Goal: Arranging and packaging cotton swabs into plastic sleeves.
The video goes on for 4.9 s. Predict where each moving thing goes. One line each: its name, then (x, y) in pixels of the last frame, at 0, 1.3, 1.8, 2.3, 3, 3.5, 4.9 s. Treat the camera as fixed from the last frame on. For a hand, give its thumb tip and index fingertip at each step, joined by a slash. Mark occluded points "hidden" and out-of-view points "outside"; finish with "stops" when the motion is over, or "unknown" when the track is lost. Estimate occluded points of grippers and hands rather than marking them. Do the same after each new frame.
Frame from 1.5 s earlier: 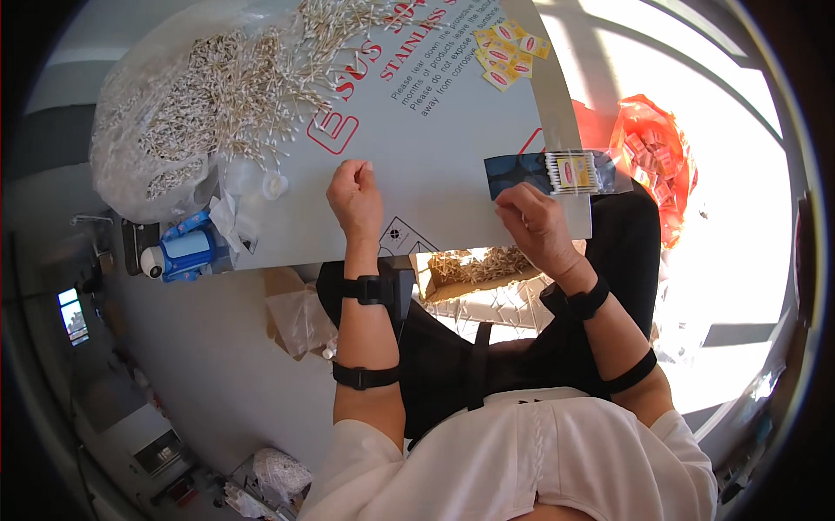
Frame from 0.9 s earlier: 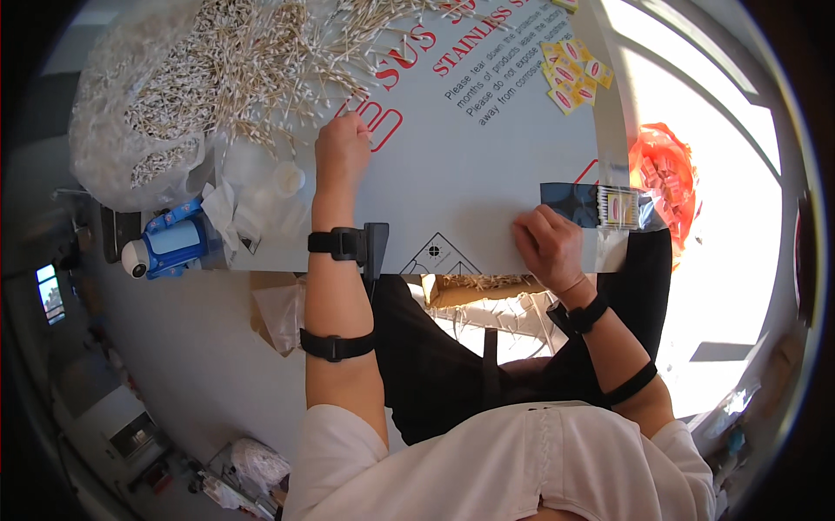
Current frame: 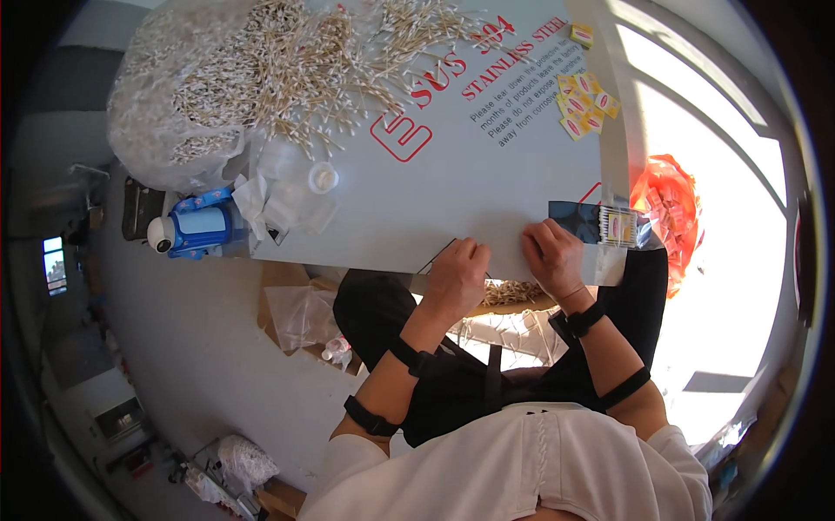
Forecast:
heap of cotton swabs: (346, 68) (346, 68) (346, 68) (346, 68) (346, 68) (346, 68) (352, 50)
single cotton swab: hidden hidden hidden (356, 147) (418, 196) hidden hidden
left hand: (471, 251)/(471, 248) (340, 136)/(341, 137) (342, 125)/(339, 125) (358, 144)/(361, 141) (430, 199)/(417, 185) (293, 111)/(269, 87) (338, 47)/(328, 16)
right hand: (529, 237)/(532, 237) (526, 238)/(531, 239) (529, 240)/(533, 240) (527, 238)/(532, 239) (523, 236)/(528, 231) (488, 72)/(480, 15) (356, 36)/(318, 1)

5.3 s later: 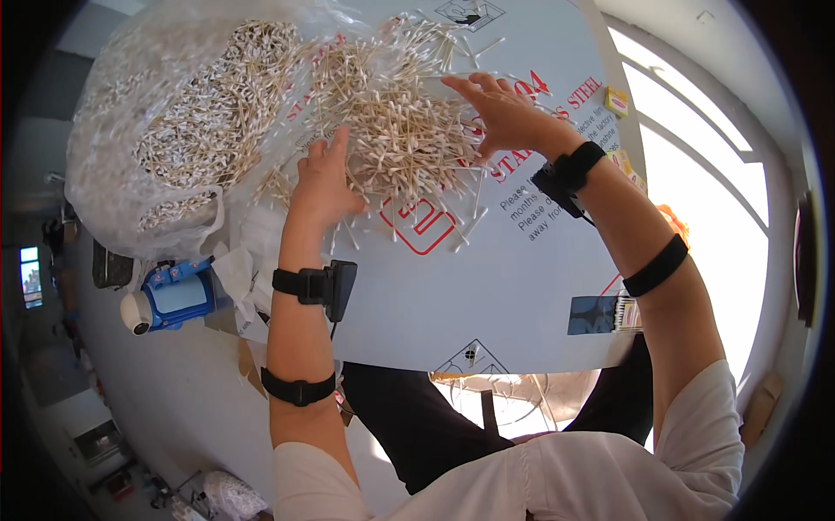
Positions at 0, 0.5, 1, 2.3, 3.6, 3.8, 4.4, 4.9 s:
heap of cotton swabs: (402, 141) (420, 135) (427, 173) (430, 166) (485, 198) stops
small bundle of cotton swabs: hidden hidden hidden hidden hidden hidden (513, 276) (526, 289)
left hand: (362, 201)/(342, 126) (401, 154)/(384, 83) (436, 227)/(424, 178) (441, 215)/(450, 178) (460, 206)/(426, 199) (445, 200)/(429, 199) (496, 286)/(497, 267) (517, 295)/(522, 289)
right hand: (485, 147)/(442, 77) (465, 152)/(428, 85) (463, 204)/(475, 149) (473, 190)/(473, 185) (528, 287)/(541, 282) (523, 245)/(531, 242) (527, 245)/(543, 216) (525, 236)/(528, 233)

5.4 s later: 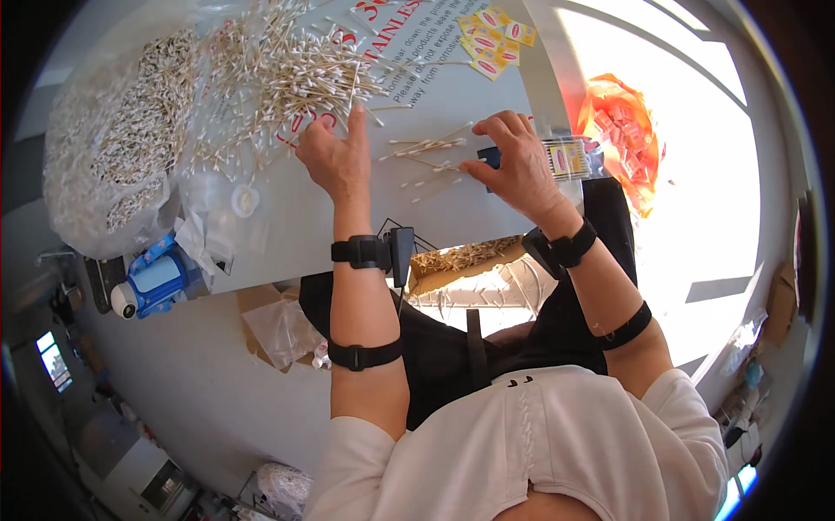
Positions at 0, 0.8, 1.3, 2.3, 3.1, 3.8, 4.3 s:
small bundle of cotton swabs: (429, 159) (429, 159) (439, 147) (438, 176) (452, 183) (463, 183) (453, 185)
left hand: (360, 115)/(331, 122) (363, 124)/(352, 123) (415, 155)/(414, 131) (420, 199)/(409, 175) (415, 183)/(423, 160) (445, 194)/(446, 172) (429, 198)/(433, 191)
right hand: (471, 164)/(479, 135) (465, 203)/(464, 196) (464, 142)/(467, 132) (485, 198)/(492, 183) (473, 171)/(478, 169) (486, 189)/(482, 161) (473, 182)/(476, 179)

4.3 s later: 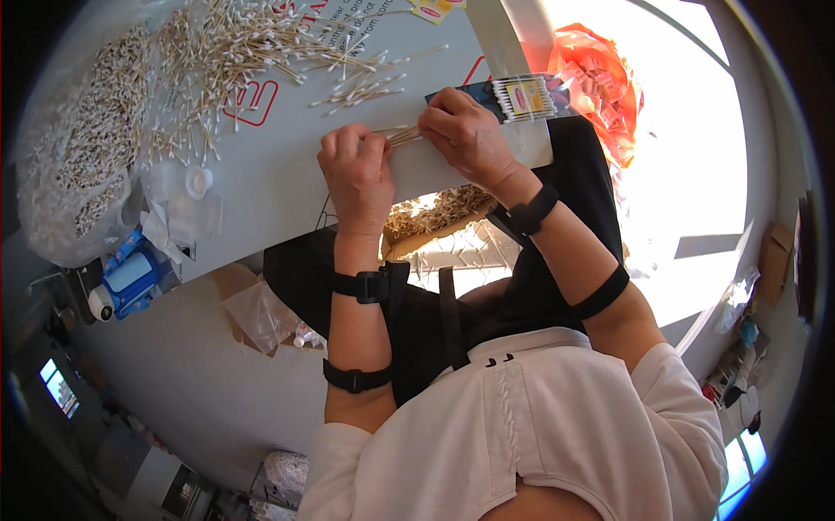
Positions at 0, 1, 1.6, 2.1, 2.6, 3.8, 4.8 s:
left hand: (384, 153)/(385, 145) (350, 119)/(341, 100) (354, 112)/(346, 100) (354, 121)/(349, 106) (355, 123)/(354, 113) (379, 135)/(370, 112) (376, 112)/(374, 106)
right hand: (428, 131)/(430, 128) (440, 112)/(439, 92) (438, 114)/(439, 96) (438, 114)/(440, 98) (412, 68)/(412, 65) (430, 104)/(413, 87) (453, 108)/(447, 83)

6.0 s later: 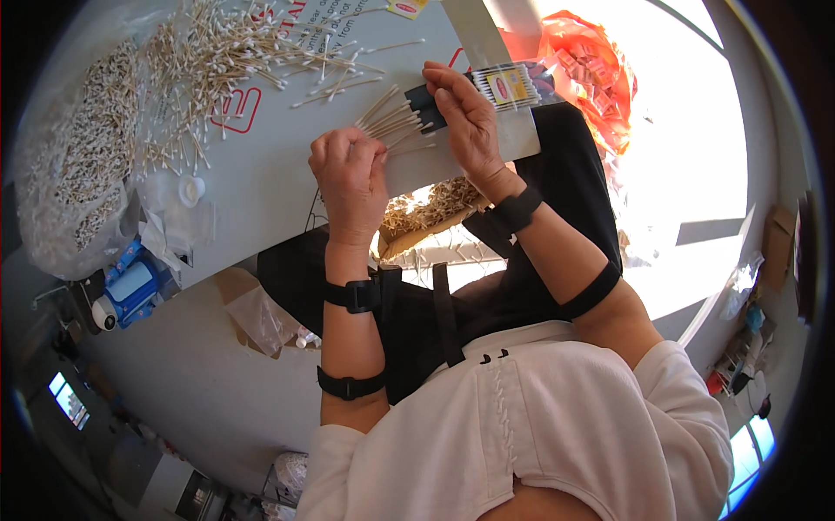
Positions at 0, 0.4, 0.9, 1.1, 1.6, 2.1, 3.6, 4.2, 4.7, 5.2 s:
left hand: (381, 158)/(381, 153) (383, 152)/(375, 144) (389, 131)/(382, 130) (383, 123)/(375, 125) (383, 109)/(381, 101) (352, 110)/(336, 84) (382, 130)/(372, 96) (295, 116)/(294, 97) (333, 109)/(325, 98) (359, 98)/(359, 91)
right hand: (437, 90)/(427, 74) (431, 96)/(419, 80) (416, 138)/(417, 134) (418, 138)/(419, 137) (428, 129)/(423, 114) (421, 92)/(413, 63) (423, 87)/(406, 63) (428, 92)/(414, 74) stops

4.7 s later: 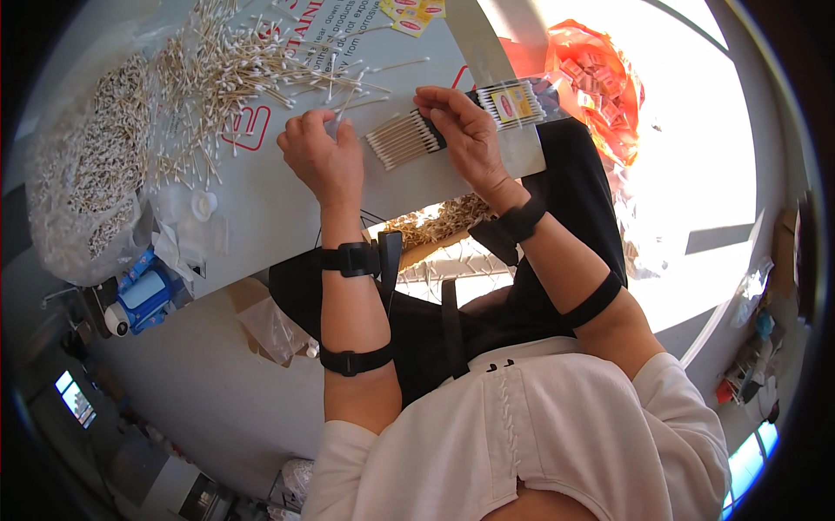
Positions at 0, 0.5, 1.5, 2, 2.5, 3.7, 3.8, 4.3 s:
small bundle of cotton swabs: (402, 138) (402, 138) (402, 138) (409, 140) (404, 137) (419, 136) stops
left hand: (343, 127)/(335, 116) (368, 116)/(367, 110) (345, 103)/(351, 85) (370, 142)/(368, 131) (362, 120)/(353, 97) (432, 158)/(399, 105) (431, 161)/(403, 106) (389, 122)/(348, 97)
right hand: (433, 111)/(420, 92) (435, 110)/(421, 94) (429, 106)/(418, 89) (438, 99)/(421, 85) (426, 96)/(412, 78) (448, 92)/(434, 74) (451, 90)/(436, 72) (441, 89)/(426, 72)

